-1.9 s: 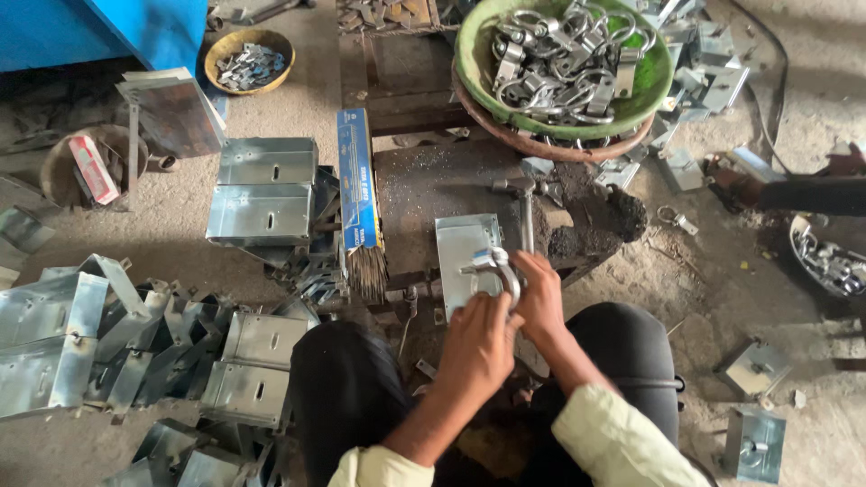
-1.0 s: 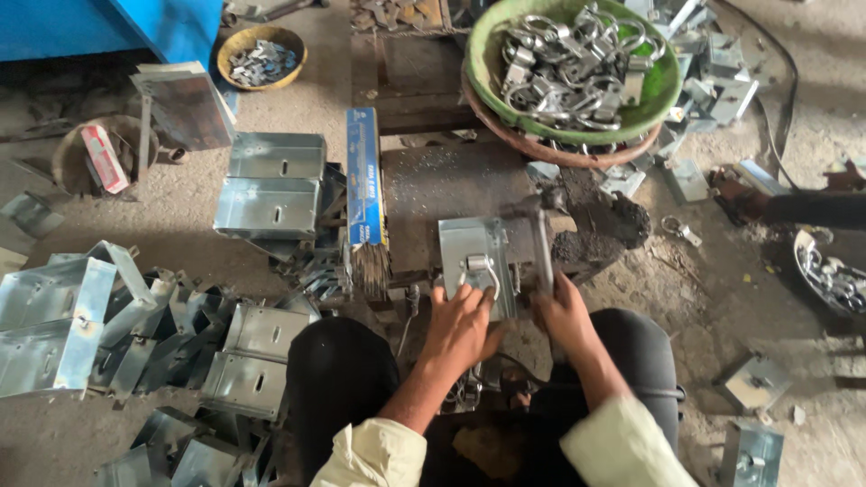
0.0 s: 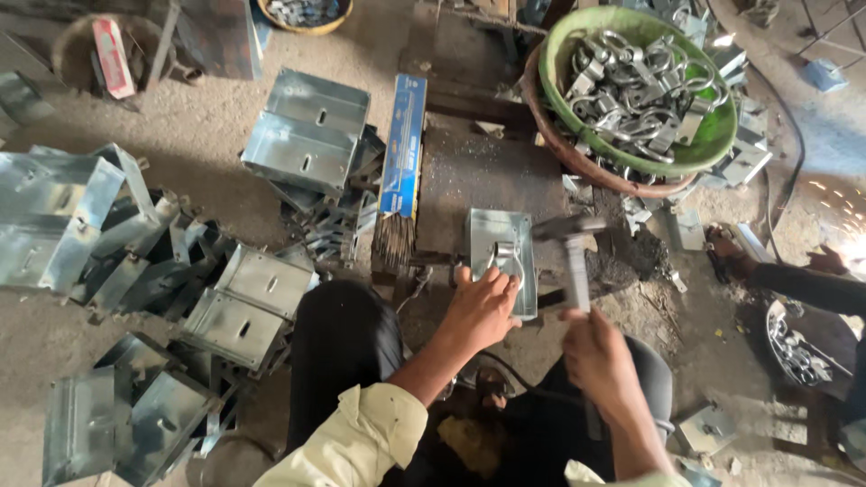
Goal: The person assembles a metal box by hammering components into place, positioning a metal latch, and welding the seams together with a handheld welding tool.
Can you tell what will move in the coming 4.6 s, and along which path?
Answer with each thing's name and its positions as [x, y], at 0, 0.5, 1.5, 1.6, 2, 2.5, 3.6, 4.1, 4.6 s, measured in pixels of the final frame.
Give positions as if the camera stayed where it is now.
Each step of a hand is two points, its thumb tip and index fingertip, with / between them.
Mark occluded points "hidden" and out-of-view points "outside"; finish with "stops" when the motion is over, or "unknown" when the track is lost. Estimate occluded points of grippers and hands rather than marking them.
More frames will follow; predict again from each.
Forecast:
galvanized metal box: [502, 257] [501, 254] [490, 200] [490, 200] [494, 200] [487, 204] stops
steel hammer: [575, 264] [563, 277] [628, 269] [553, 253] [579, 232] [556, 235] [547, 229] stops
red and black welding electrode holder: hidden hidden hidden hidden hidden hidden hidden [783, 334] [620, 308]
left hand: [515, 323]/[512, 279] [516, 321]/[511, 282] [499, 145]/[477, 175] [500, 144]/[479, 174] [504, 144]/[480, 179] [500, 147]/[478, 173] [466, 205]/[470, 192] [484, 196]/[483, 187] [479, 198]/[484, 190]
right hand: [589, 317]/[572, 321] [583, 333]/[573, 324] [583, 332]/[609, 303] [546, 310]/[558, 279] [562, 290]/[568, 266] [556, 277]/[560, 254] [671, 429]/[632, 428] [757, 360]/[785, 332] [573, 320]/[639, 304]

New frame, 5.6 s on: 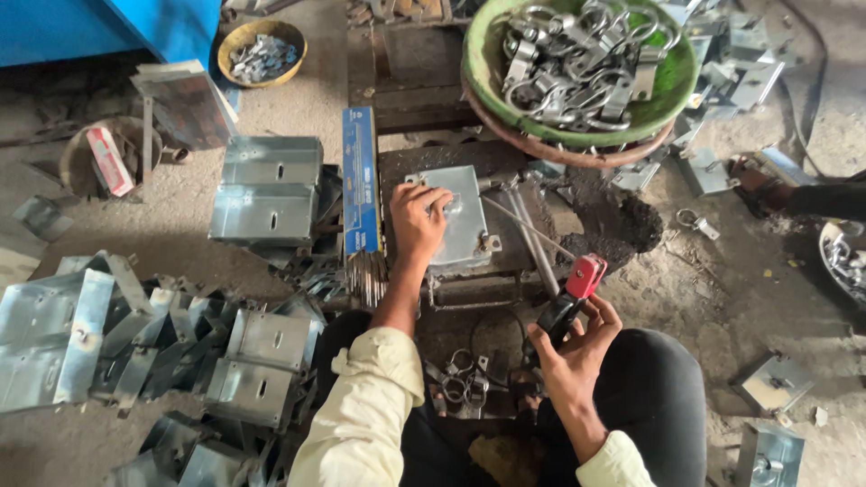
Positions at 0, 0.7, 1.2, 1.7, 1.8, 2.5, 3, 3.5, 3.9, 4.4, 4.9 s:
red and black welding electrode holder: [570, 300] [555, 293] [552, 294] [552, 293] [552, 292] [556, 295] [549, 292] [544, 294] [548, 293] [554, 289] [546, 291]
right hand: [532, 326]/[592, 296] [520, 324]/[572, 292] [519, 323]/[570, 290] [519, 323]/[570, 291] [519, 324]/[570, 291] [517, 322]/[574, 291] [520, 324]/[567, 290] [511, 324]/[562, 288] stops

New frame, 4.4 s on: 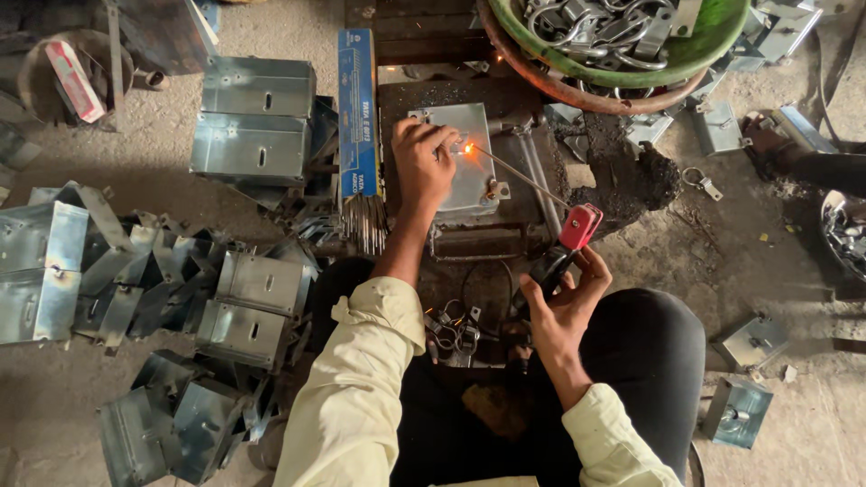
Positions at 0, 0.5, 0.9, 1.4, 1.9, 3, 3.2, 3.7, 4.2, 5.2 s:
galvanized metal box: [459, 161] [454, 164] [457, 159] [455, 161] [470, 163] [501, 232] [506, 232] [511, 234] [484, 164] [470, 155]
red and black welding electrode holder: [567, 248] [558, 250] [570, 247] [741, 390] hidden hidden hidden hidden hidden [579, 196]
left hand: [449, 138]/[453, 134] [444, 143]/[453, 134] [443, 142]/[451, 133] [450, 137]/[451, 133] [509, 207]/[426, 186] [427, 268]/[474, 249] [430, 272]/[483, 252] [435, 269]/[492, 249] [437, 203]/[414, 124] [396, 206]/[378, 174]
right hand: [525, 278]/[585, 249] [518, 279]/[578, 248] [531, 279]/[594, 250] [772, 400]/[746, 376] [758, 357]/[749, 344] [474, 324]/[481, 282] [485, 317]/[478, 271] [497, 324]/[492, 282] [716, 373]/[670, 386] [536, 236]/[601, 202]

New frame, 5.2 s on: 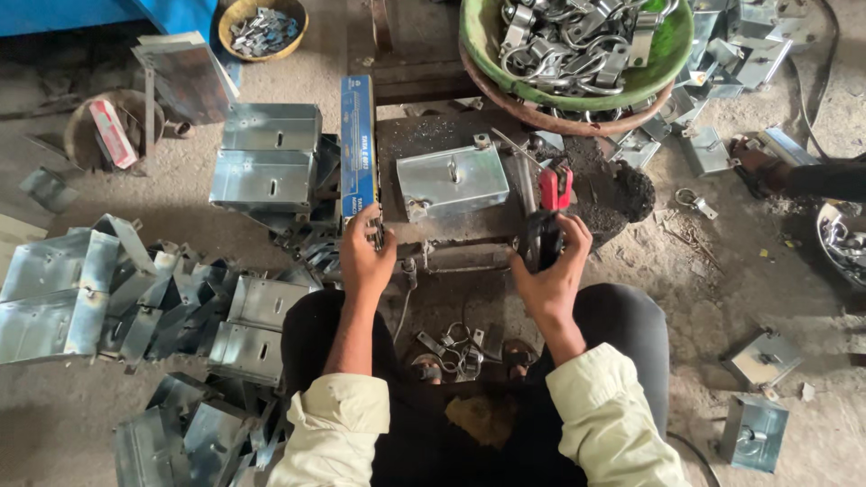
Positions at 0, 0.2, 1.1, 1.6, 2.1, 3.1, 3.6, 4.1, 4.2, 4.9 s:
red and black welding electrode holder: [548, 214] [554, 209] [558, 234] [563, 234] [551, 237] [561, 230] [624, 230] [455, 290] [451, 294] [439, 275]
left hand: [392, 231]/[377, 203] [388, 232]/[364, 201] [373, 234]/[335, 198] [375, 231]/[337, 195] [379, 231]/[344, 197] [385, 231]/[357, 194] [373, 226]/[338, 197] [355, 231]/[315, 207] stops
right hand: [515, 252]/[566, 217] [519, 251]/[570, 214] [526, 271]/[577, 235] [532, 264]/[573, 236] [516, 275]/[567, 241] [528, 268]/[570, 239] [583, 257]/[626, 228] [452, 344]/[454, 294] [456, 346]/[450, 298] [448, 325]/[437, 280]

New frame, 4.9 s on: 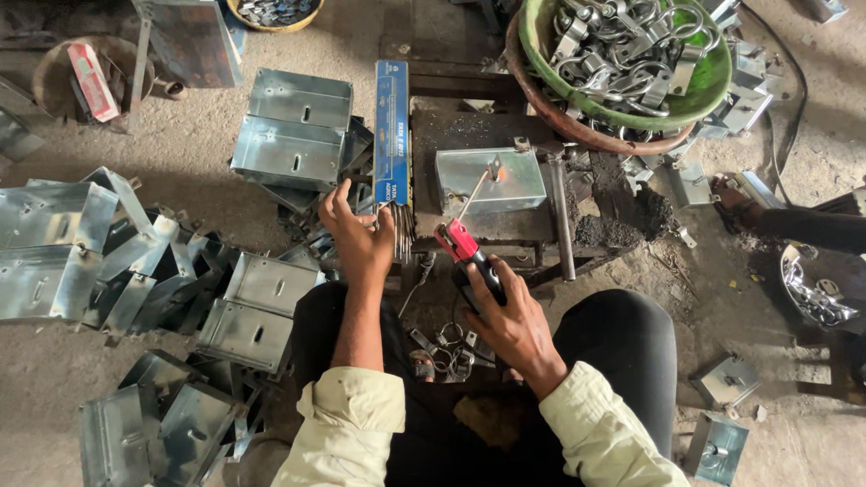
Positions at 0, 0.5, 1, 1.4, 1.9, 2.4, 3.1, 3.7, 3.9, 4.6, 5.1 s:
galvanized metal box: [490, 181] [490, 181] [490, 181] [490, 181] [490, 181] [490, 181] [496, 182] [828, 280] [852, 356] [855, 378] outside
red and black welding electrode holder: [470, 261] [467, 250] [464, 255] [461, 260] [460, 251] [718, 268] hidden hidden hidden hidden hidden
left hand: [384, 210]/[344, 179] [381, 210]/[342, 179] [381, 212]/[342, 181] [382, 212]/[341, 183] [388, 213]/[349, 178] [408, 222]/[390, 177] [483, 212]/[432, 158] [755, 319]/[728, 316] [807, 404]/[747, 369] [496, 329]/[500, 315] [427, 331]/[432, 313]
right hand: [469, 312]/[472, 265] [462, 308]/[464, 260] [462, 310]/[461, 260] [463, 313]/[458, 263] [456, 311]/[456, 259] [663, 310]/[706, 282] [698, 381]/[696, 371] [714, 331]/[723, 331] [772, 385]/[778, 388] outside/[862, 387] [653, 265]/[634, 247]

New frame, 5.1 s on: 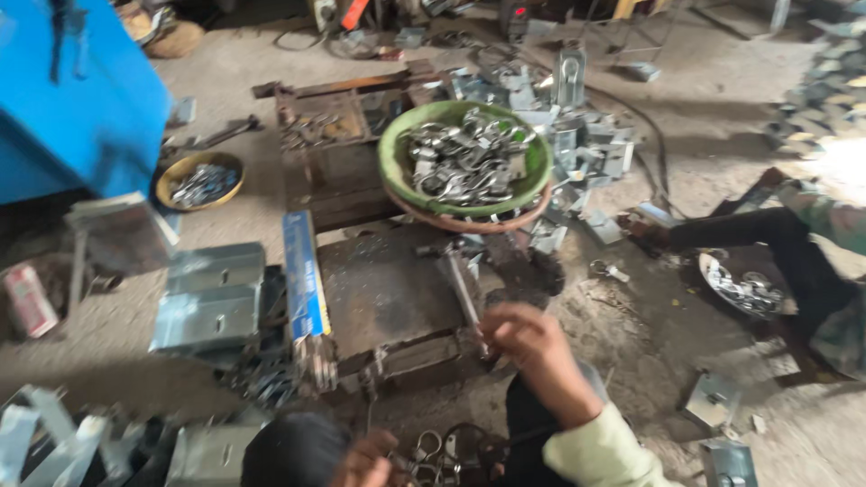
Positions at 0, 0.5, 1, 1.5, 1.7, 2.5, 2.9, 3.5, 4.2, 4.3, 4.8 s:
galvanized metal box: outside outside outside outside [179, 377] [385, 308] [401, 344] [389, 319] [400, 324] [404, 322] [402, 335]
metal ring latch: hidden hidden hidden hidden hidden hidden hidden [401, 371] [389, 343] [392, 340] [401, 346]
left hand: [376, 455]/[379, 434] outside outside outside [167, 415]/[133, 405] [414, 363]/[409, 345] [406, 403]/[414, 404] [395, 356]/[399, 342] [413, 362]/[400, 349] [407, 366]/[406, 351] [404, 384]/[412, 369]
right hand: [509, 332]/[493, 320] [429, 412]/[421, 403] [426, 420]/[421, 406] [432, 404]/[424, 390] [432, 402]/[425, 387] [464, 292]/[460, 268] [436, 206]/[438, 194] [391, 365]/[393, 324] [405, 329]/[401, 320] [408, 335]/[401, 322] [422, 342]/[418, 333]

